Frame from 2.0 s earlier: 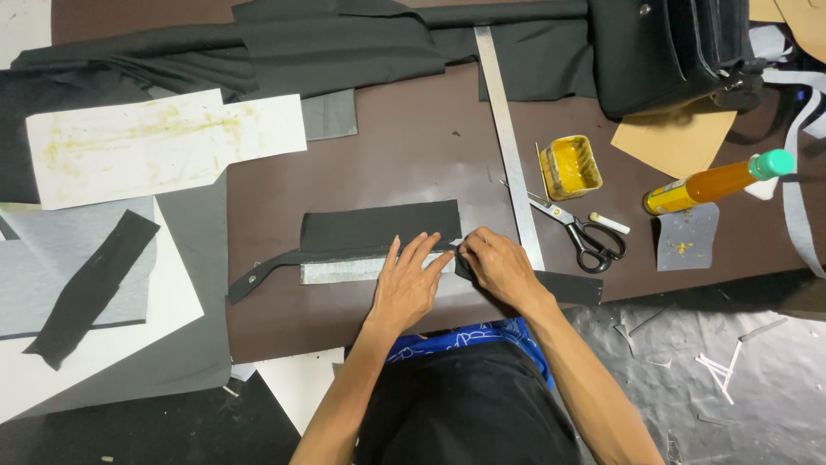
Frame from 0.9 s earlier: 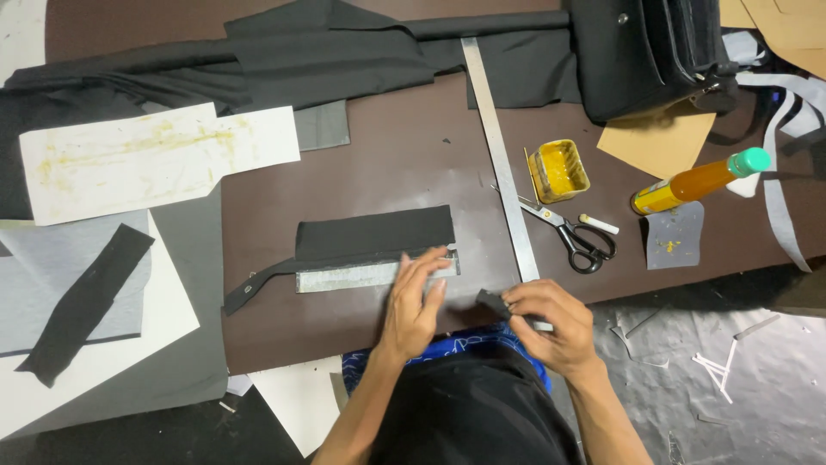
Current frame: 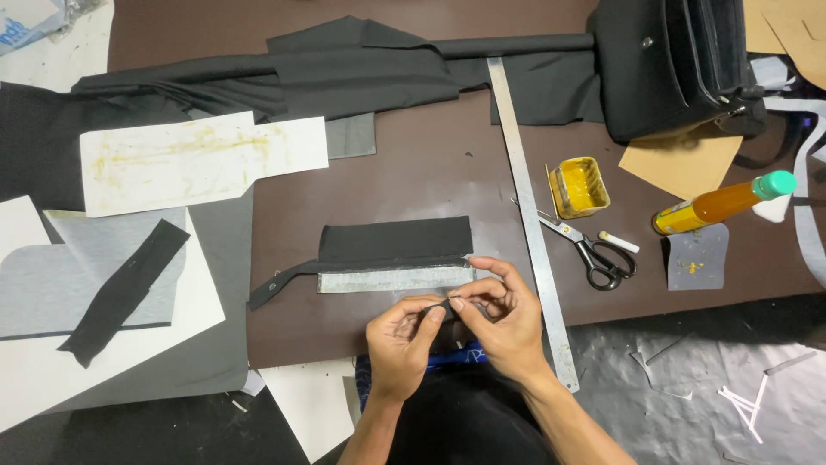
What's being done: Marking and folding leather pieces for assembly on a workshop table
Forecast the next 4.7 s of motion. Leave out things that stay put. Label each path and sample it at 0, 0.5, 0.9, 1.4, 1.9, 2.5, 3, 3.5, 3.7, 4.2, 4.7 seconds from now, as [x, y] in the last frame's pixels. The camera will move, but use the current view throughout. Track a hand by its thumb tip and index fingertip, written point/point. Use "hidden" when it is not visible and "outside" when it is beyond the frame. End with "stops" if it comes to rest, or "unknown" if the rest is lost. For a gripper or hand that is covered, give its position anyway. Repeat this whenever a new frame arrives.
black leather strip: [450, 318] [413, 311] [381, 303] [421, 309] [438, 315] [447, 316] [444, 324] [438, 330] [437, 332] [454, 326] [402, 325]
left hand: [440, 311]/[445, 307] [374, 292]/[374, 291] [274, 313]/[269, 316] [396, 314]/[393, 288] [441, 309]/[438, 294] [437, 306]/[431, 290] [437, 310]/[429, 289] [442, 319]/[430, 293] [440, 323]/[432, 297] [475, 350]/[455, 304] [371, 316]/[368, 300]
right hand: [453, 302]/[468, 263] [429, 356]/[421, 323] [461, 308]/[458, 276] [453, 315]/[450, 282] [454, 320]/[453, 288] [455, 307]/[462, 289] [452, 303]/[453, 296] [453, 306]/[449, 306] [452, 311]/[452, 282] [466, 316]/[466, 311] [443, 333]/[449, 333]

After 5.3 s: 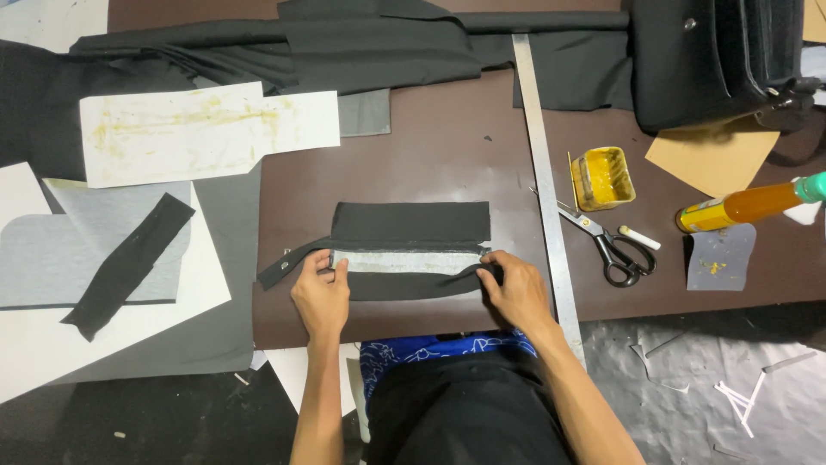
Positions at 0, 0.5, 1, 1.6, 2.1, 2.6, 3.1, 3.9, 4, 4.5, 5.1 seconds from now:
left hand: [343, 264]/[327, 255] [347, 293]/[320, 273] [354, 289]/[329, 267] [335, 285]/[309, 269] [336, 284]/[311, 270] [336, 284]/[311, 271] [334, 281]/[310, 270] [334, 280]/[311, 271] [333, 282]/[311, 271] [333, 275]/[312, 265] [335, 276]/[310, 265]
right hand: [482, 275]/[483, 265] [502, 283]/[510, 266] [504, 282]/[510, 268] [495, 281]/[504, 268] [492, 279]/[514, 269] [491, 281]/[500, 277] [490, 280]/[491, 280] [489, 281]/[492, 279] [489, 281]/[492, 279] [490, 281]/[497, 274] [492, 281]/[501, 280]

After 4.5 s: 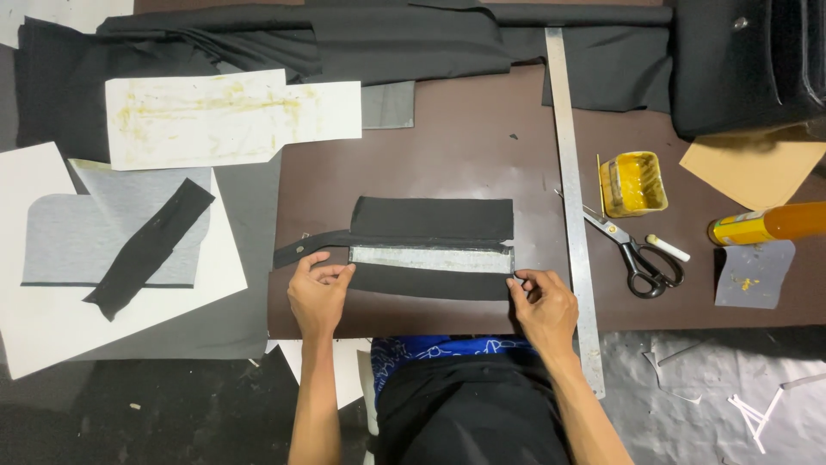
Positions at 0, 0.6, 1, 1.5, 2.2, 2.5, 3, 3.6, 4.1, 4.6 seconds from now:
black leather strip: [430, 284] [430, 283] [430, 282] [431, 282] [432, 284] [427, 287] [439, 300] [484, 325] [486, 310] [500, 290]
left hand: [351, 269]/[331, 257] [353, 269]/[328, 256] [354, 270]/[331, 257] [352, 269]/[331, 256] [351, 274]/[331, 260] [348, 287]/[328, 269] [398, 310]/[379, 288] [480, 341]/[482, 309] [417, 345]/[413, 330] [394, 314]/[383, 283]
right hand: [511, 284]/[518, 276] [513, 283]/[522, 282] [512, 282]/[523, 283] [514, 282]/[522, 283] [515, 283]/[521, 282] [519, 288]/[522, 279] [458, 335]/[473, 276] [502, 326]/[485, 292] [584, 267]/[579, 250] [598, 265]/[600, 246]

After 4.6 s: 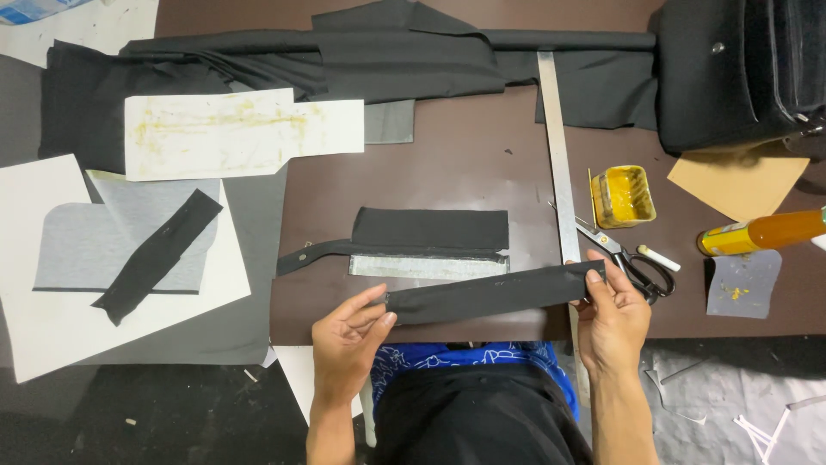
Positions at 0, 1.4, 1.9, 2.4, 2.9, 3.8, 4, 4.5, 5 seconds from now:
black leather strip: [494, 294] [473, 332] [473, 339] [471, 344] [467, 344] [470, 344] [470, 342] [474, 340] [466, 337]
left hand: [393, 317]/[383, 287] [473, 315]/[461, 299] [476, 315]/[467, 294] [477, 326]/[456, 283] [468, 322]/[459, 290] [471, 320]/[466, 300] [478, 320]/[471, 305] [475, 317]/[466, 336] [462, 321]/[466, 334]
right hand: [589, 272]/[590, 254] [487, 317]/[490, 305] [490, 313]/[487, 309] [487, 313]/[487, 315] [481, 312]/[480, 313] [480, 312]/[480, 310] [485, 309]/[485, 309] [488, 298]/[489, 307] [512, 295]/[503, 271]

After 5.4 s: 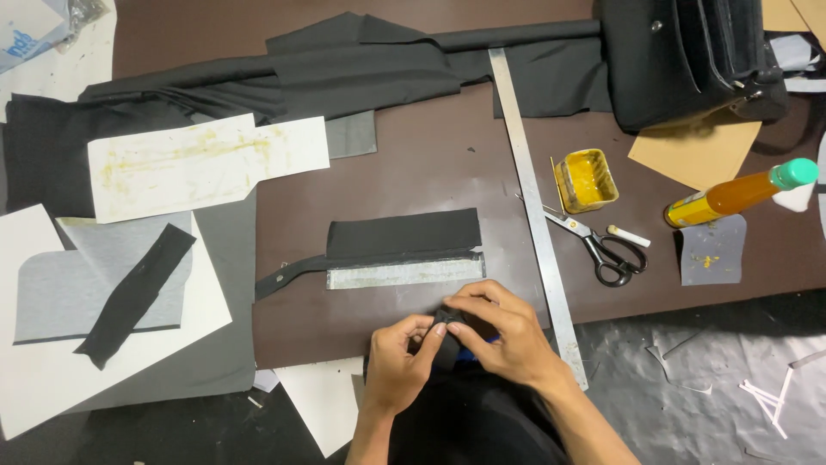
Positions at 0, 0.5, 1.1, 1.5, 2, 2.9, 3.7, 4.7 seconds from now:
black leather strip: [447, 346] [447, 353] [449, 355] [452, 361] [456, 361] [446, 361] [440, 362] [437, 393]
left hand: [443, 326]/[445, 339] [442, 324]/[446, 335] [440, 334]/[440, 351] [447, 333]/[443, 351] [447, 328]/[445, 350] [440, 338]/[448, 342] [431, 338]/[437, 354] [445, 370]/[437, 387]
right hand: [452, 323]/[446, 299] [452, 315]/[452, 315] [478, 320]/[461, 306] [456, 331]/[457, 323] [459, 323]/[465, 332] [450, 333]/[448, 333] [452, 328]/[442, 340] [461, 368]/[463, 381]

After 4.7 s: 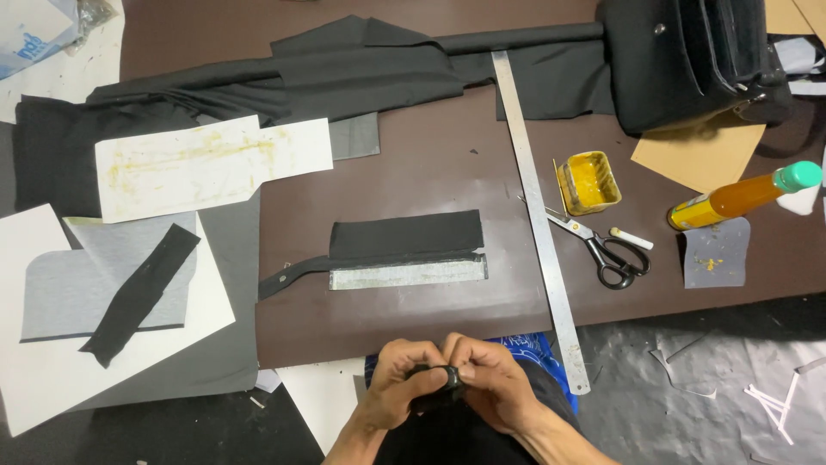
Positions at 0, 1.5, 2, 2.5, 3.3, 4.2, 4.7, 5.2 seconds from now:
black leather strip: [438, 393] [436, 363] [438, 359] [431, 354] [427, 352] [446, 358] stops
left hand: [446, 370]/[438, 387] [451, 348]/[443, 369] [456, 360]/[441, 376] [449, 352]/[436, 372] [454, 364]/[428, 371] [444, 341]/[450, 351] [442, 340]/[450, 350] [454, 356]/[444, 370]
right hand: [462, 368]/[464, 381] [459, 348]/[468, 359] [458, 351]/[466, 371] [472, 335]/[461, 356] [460, 345]/[469, 359] [465, 348]/[475, 365] [469, 338]/[468, 348] [466, 349]/[470, 365]

